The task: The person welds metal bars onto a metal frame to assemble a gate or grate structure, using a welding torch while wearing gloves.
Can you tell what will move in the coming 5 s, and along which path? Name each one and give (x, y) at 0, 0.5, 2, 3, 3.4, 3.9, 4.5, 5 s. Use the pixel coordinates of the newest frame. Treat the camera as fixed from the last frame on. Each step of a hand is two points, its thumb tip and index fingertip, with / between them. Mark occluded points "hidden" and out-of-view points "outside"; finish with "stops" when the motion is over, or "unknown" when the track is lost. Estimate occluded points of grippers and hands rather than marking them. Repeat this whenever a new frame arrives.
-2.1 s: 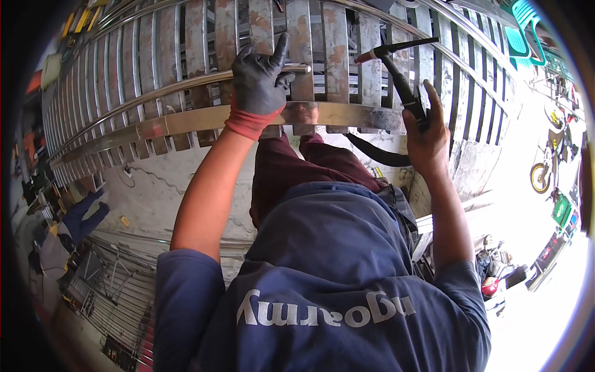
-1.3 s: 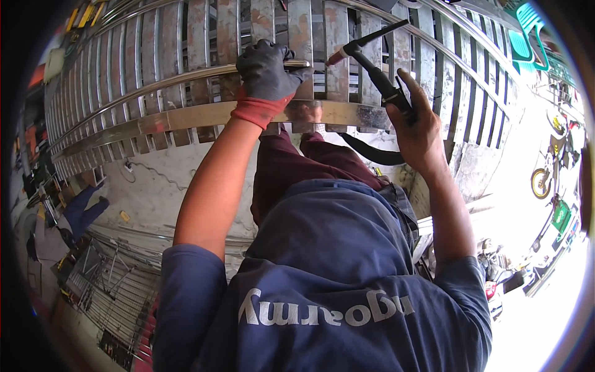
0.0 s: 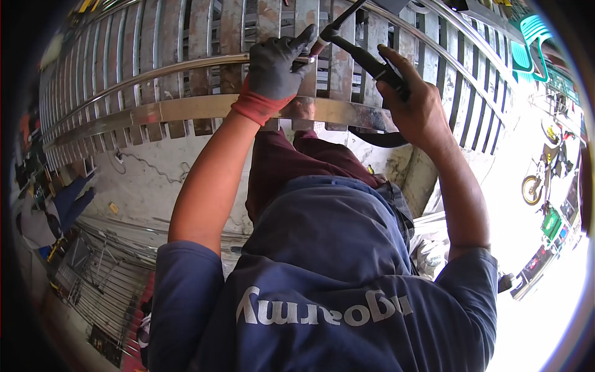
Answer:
black TIG welding torch: (364, 60) (362, 59) (383, 57) (363, 82) (362, 80) stops
left hand: (310, 61)/(315, 30) (310, 61)/(318, 38) (295, 66)/(301, 44) (289, 69)/(298, 51) (286, 69)/(294, 54) (287, 68)/(296, 52) (279, 68)/(295, 54) (282, 65)/(293, 53)
right hand: (382, 85)/(384, 50) (380, 87)/(381, 50) (396, 87)/(404, 51) (372, 113)/(382, 78) (372, 110)/(382, 74) stops

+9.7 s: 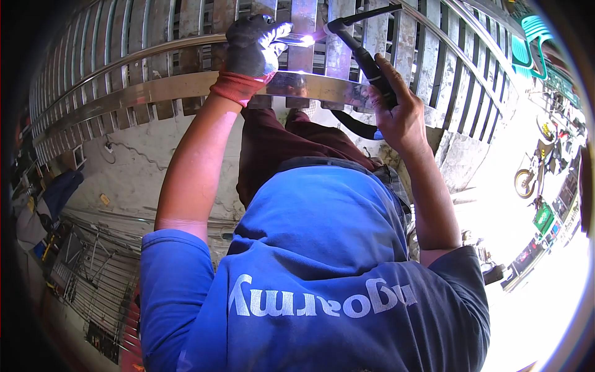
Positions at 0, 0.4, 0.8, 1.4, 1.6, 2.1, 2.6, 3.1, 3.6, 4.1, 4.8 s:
black TIG welding torch: (365, 60) (369, 59) (366, 59) (365, 59) (365, 60) (368, 59) (365, 61) (365, 60) (412, 73) (525, 134) (465, 58)
long stainless steel tube with rounded cap: (164, 46) (163, 46) (164, 45) (164, 45) (164, 45) (165, 45) (166, 45) (165, 45) (136, 53) (114, 60) (107, 51)
left hand: (280, 42)/(289, 29) (281, 41)/(290, 24) (278, 40)/(292, 24) (275, 39)/(292, 23) (278, 39)/(290, 25) (279, 37)/(285, 26) (283, 36)/(282, 27) (277, 41)/(281, 29) (283, 38)/(280, 34) (287, 38)/(283, 34) (278, 89)/(253, 59)
right hand: (371, 90)/(381, 54) (374, 90)/(391, 55) (374, 90)/(388, 55) (371, 91)/(381, 55) (369, 91)/(379, 57) (373, 91)/(389, 56) (372, 91)/(385, 55) (371, 90)/(380, 57) (418, 110)/(455, 85) (530, 168)/(554, 181) (480, 80)/(503, 77)

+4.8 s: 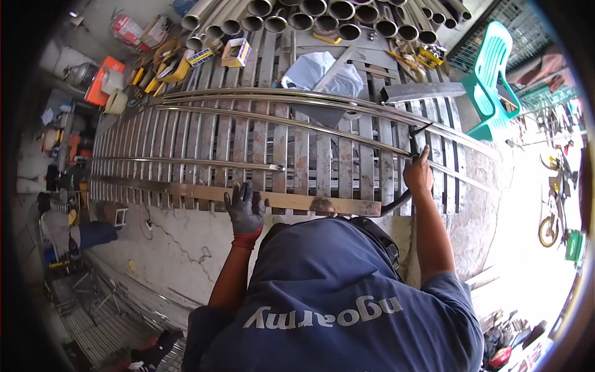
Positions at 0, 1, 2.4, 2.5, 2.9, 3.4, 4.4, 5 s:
black TIG welding torch: (414, 149) (406, 177) (407, 160) stops
long stainless steel tube with rounded cap: (181, 161) (152, 163) (175, 169) (176, 168) (175, 166) (196, 162) (196, 162) (179, 170)
beige cloth rag: (411, 63) (411, 63) (411, 63) (411, 63) (411, 63) (411, 63) (419, 35) (531, 150)
left hand: (262, 201)/(249, 183) (224, 171)/(216, 152) (227, 168)/(228, 164) (229, 169)/(229, 166) (236, 177)/(232, 163) (237, 237)/(230, 215) (258, 224)/(251, 208) (229, 191)/(231, 178)
right hand: (409, 162)/(431, 147) (358, 197)/(387, 181) (326, 224)/(344, 211) (328, 221)/(344, 213) (391, 140)/(396, 136) (401, 57)/(400, 59) (427, 32)/(427, 34) (543, 152)/(539, 150)

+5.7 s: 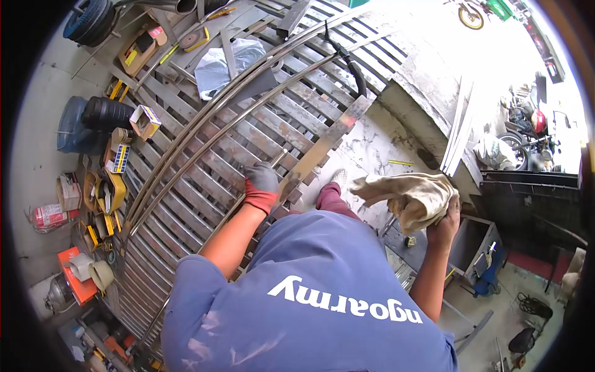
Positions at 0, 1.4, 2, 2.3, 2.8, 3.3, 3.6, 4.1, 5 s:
long stainless steel tube with rounded cap: (214, 234) (220, 279) (223, 278) (223, 277) (224, 270) (213, 266) (212, 267) (215, 267) (224, 247)
beige cloth rag: (414, 197) (318, 196) (364, 174) (310, 190) (297, 195) (330, 184) (348, 179) (348, 185) (382, 163)
left hand: (270, 171)/(260, 170) (289, 222)/(300, 219) (295, 218)/(288, 211) (301, 217)/(296, 200) (288, 211)/(288, 198) (279, 217)/(290, 220) (271, 212)/(290, 229) (286, 214)/(290, 215) (286, 173)/(271, 170)
right hand: (456, 195)/(444, 184) (320, 168)/(311, 184) (403, 171)/(378, 157) (300, 188)/(308, 176) (319, 159)/(298, 169) (367, 153)/(342, 160) (392, 154)/(367, 154) (386, 164)/(363, 163) (414, 135)/(404, 132)

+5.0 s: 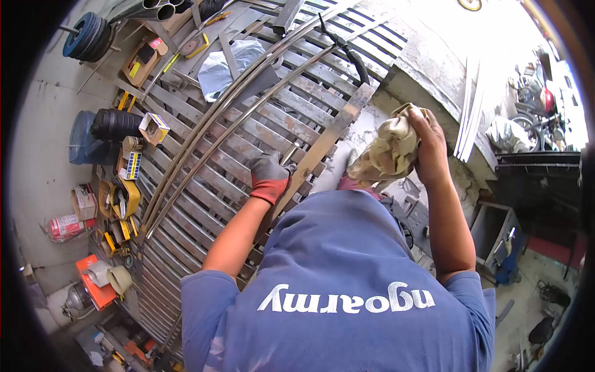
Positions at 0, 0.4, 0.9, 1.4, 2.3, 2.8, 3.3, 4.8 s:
long stainless steel tube with rounded cap: (237, 244) (228, 241) (222, 253) (222, 253) (222, 253) (202, 292) (193, 299) (364, 336)
beige cloth rag: (390, 149) (418, 76) (384, 16) (351, 18) (252, 13) stops
left hand: (293, 166)/(279, 163) (288, 151)/(283, 153) (324, 121)/(298, 105) (311, 191)/(276, 202) (331, 234)/(305, 247) (289, 266)/(265, 273) (262, 309)/(249, 312) outside
right hand: (414, 112)/(405, 111) (434, 28)/(430, 28) outside outside (287, 135)/(263, 134) (264, 229)/(241, 222) (247, 225)/(240, 220) (418, 296)/(418, 289)

